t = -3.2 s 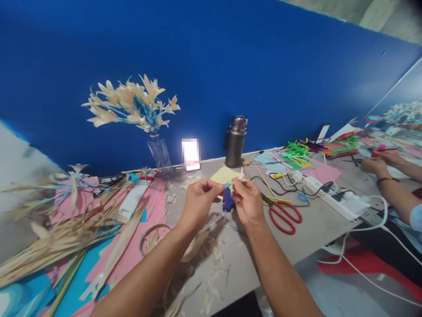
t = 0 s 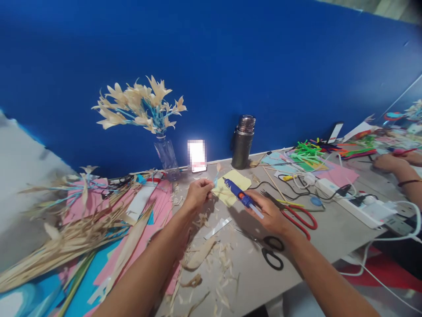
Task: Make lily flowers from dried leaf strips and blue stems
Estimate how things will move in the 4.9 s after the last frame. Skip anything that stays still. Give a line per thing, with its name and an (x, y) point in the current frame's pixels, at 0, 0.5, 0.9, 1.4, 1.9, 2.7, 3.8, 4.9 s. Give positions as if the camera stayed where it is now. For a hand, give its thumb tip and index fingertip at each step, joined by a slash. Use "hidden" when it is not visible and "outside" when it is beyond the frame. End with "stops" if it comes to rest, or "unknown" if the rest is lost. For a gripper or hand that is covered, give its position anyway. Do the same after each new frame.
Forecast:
dried-leaf lily with blue stem: (217, 177) (219, 176) (219, 176) (220, 176) (221, 176) (238, 184) (244, 186) (253, 184)
blue hot glue gun: (241, 196) (236, 198) (235, 199) (236, 197) (239, 194) (243, 212) stops
left hand: (218, 184)/(213, 187) (222, 184)/(215, 188) (221, 183)/(215, 188) (221, 184)/(216, 188) (222, 184)/(216, 188) (234, 195)/(228, 196) (245, 196)/(236, 198) (238, 193)/(241, 198)
right hand: (246, 205)/(239, 198) (243, 207)/(235, 200) (243, 209)/(236, 203) (244, 209)/(238, 203) (245, 206)/(242, 205) (244, 198)/(239, 190) (245, 180)/(244, 182) (251, 181)/(255, 190)

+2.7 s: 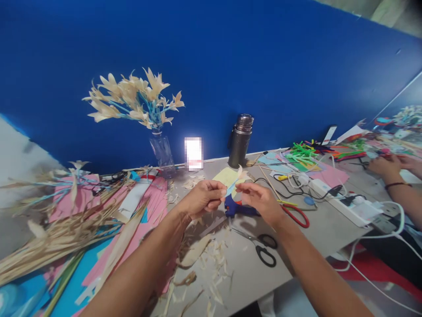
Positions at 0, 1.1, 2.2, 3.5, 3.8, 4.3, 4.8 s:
dried-leaf lily with blue stem: (234, 183) (240, 185) (249, 183) (247, 185) (250, 185) (253, 189) (255, 189)
left hand: (230, 194)/(224, 195) (241, 195)/(232, 197) (235, 192)/(237, 197) (235, 189)/(229, 193) (231, 190)/(231, 194) (249, 201)/(239, 202) (243, 195)/(239, 201)
right hand: (239, 197)/(235, 190) (242, 179)/(240, 181) (247, 181)/(251, 189) (251, 189)/(248, 183) (249, 188)/(251, 188) (256, 188)/(251, 187) (256, 188)/(254, 188)

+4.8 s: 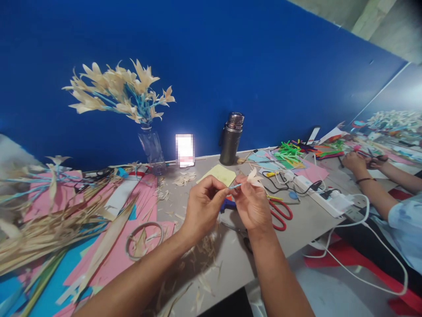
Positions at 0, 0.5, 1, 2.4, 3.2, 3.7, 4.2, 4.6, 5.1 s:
dried-leaf lily with blue stem: (243, 183) (246, 186) (244, 183) (244, 185) (247, 183) (197, 183) (174, 191) (160, 195) (150, 203)
left hand: (231, 189)/(227, 194) (235, 190)/(227, 195) (224, 184)/(222, 189) (229, 196)/(231, 197) (227, 189)/(227, 193) (180, 188)/(181, 191) (152, 197)/(152, 198) (138, 205)/(137, 206) (127, 215)/(125, 216)
right hand: (243, 183)/(242, 183) (252, 184)/(251, 185) (246, 180)/(247, 183) (245, 181)/(246, 188) (244, 181)/(246, 187) (254, 179)/(252, 182) (209, 193)/(209, 198) (196, 206)/(192, 206) (176, 215)/(182, 216)

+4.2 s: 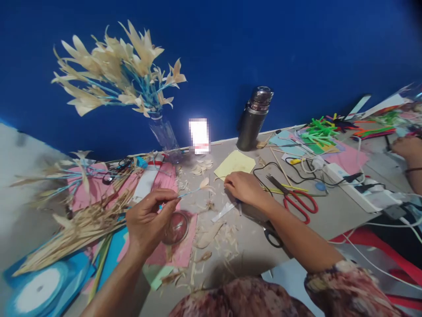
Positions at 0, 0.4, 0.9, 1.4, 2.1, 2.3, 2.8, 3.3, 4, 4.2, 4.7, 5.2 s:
dried-leaf lily with blue stem: (195, 190) (183, 195) (174, 204) (164, 208) (165, 204) (174, 203) (182, 203) (185, 202) (187, 205) (187, 205) (190, 208) (192, 208)
left hand: (175, 198)/(175, 198) (163, 205)/(162, 207) (155, 215)/(153, 217) (144, 220)/(142, 224) (144, 222)/(152, 225) (154, 222)/(160, 223) (162, 221)/(167, 227) (163, 221)/(169, 227) (168, 225)/(175, 225) (169, 226)/(174, 227) (172, 230)/(177, 232) (171, 231)/(174, 235)
right hand: (229, 184)/(228, 189) (217, 197)/(212, 197) (198, 205)/(202, 205) (195, 196)/(196, 200) (191, 211)/(192, 210) (184, 215)/(180, 221) (184, 214)/(178, 221) (186, 212)/(180, 219) (190, 211)/(185, 216) (188, 217)/(184, 223) (179, 223)/(183, 225) (179, 224)/(185, 225)

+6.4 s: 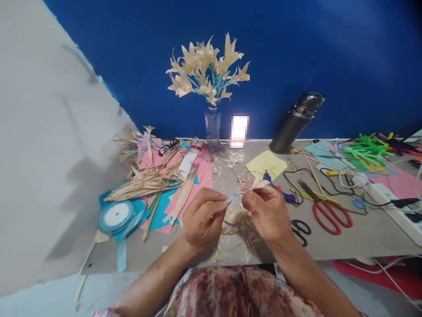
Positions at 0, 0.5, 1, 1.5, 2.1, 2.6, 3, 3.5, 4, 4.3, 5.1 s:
dried-leaf lily with blue stem: (245, 191) (251, 196) (253, 198) (257, 189) (258, 201) (256, 202) (255, 201) (256, 208) (247, 222) (257, 243) (230, 231)
left hand: (225, 203)/(229, 209) (233, 200)/(222, 203) (246, 212)/(238, 216) (242, 200)/(235, 206) (249, 220)/(245, 225) (249, 225)/(248, 224) (243, 205)/(248, 218) (253, 229)/(246, 236) (245, 247)/(235, 250) (256, 269)/(243, 267) (242, 259)/(232, 255)
right hand: (243, 192)/(242, 192) (244, 200)/(245, 199) (250, 204)/(245, 198) (246, 196)/(248, 196) (257, 207)/(253, 204) (258, 208)/(252, 207) (258, 201)/(251, 201) (257, 212)/(250, 210) (249, 235)/(246, 230) (253, 253)/(255, 251) (262, 240)/(254, 234)

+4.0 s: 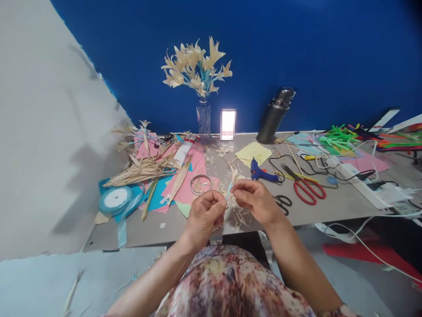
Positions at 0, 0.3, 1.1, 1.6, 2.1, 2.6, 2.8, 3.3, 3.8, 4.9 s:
dried-leaf lily with blue stem: (231, 184) (241, 201) (218, 191) (227, 169) (227, 164) (204, 148) (209, 159) (221, 163) (231, 159) (228, 164)
left hand: (229, 201)/(223, 208) (239, 219)/(230, 223) (227, 209)/(220, 211) (232, 183)/(224, 186) (226, 174)/(223, 179) (209, 159)/(207, 163) (216, 164)/(211, 169) (225, 175)/(219, 178) (218, 166)/(213, 171) (227, 176)/(222, 181)
right hand: (233, 193)/(232, 193) (237, 207)/(240, 209) (245, 201)/(239, 200) (241, 186)/(238, 175) (235, 181)/(232, 180) (228, 168)/(224, 172) (223, 167)/(225, 173) (219, 166)/(223, 169) (230, 155)/(234, 159) (222, 166)/(225, 168)

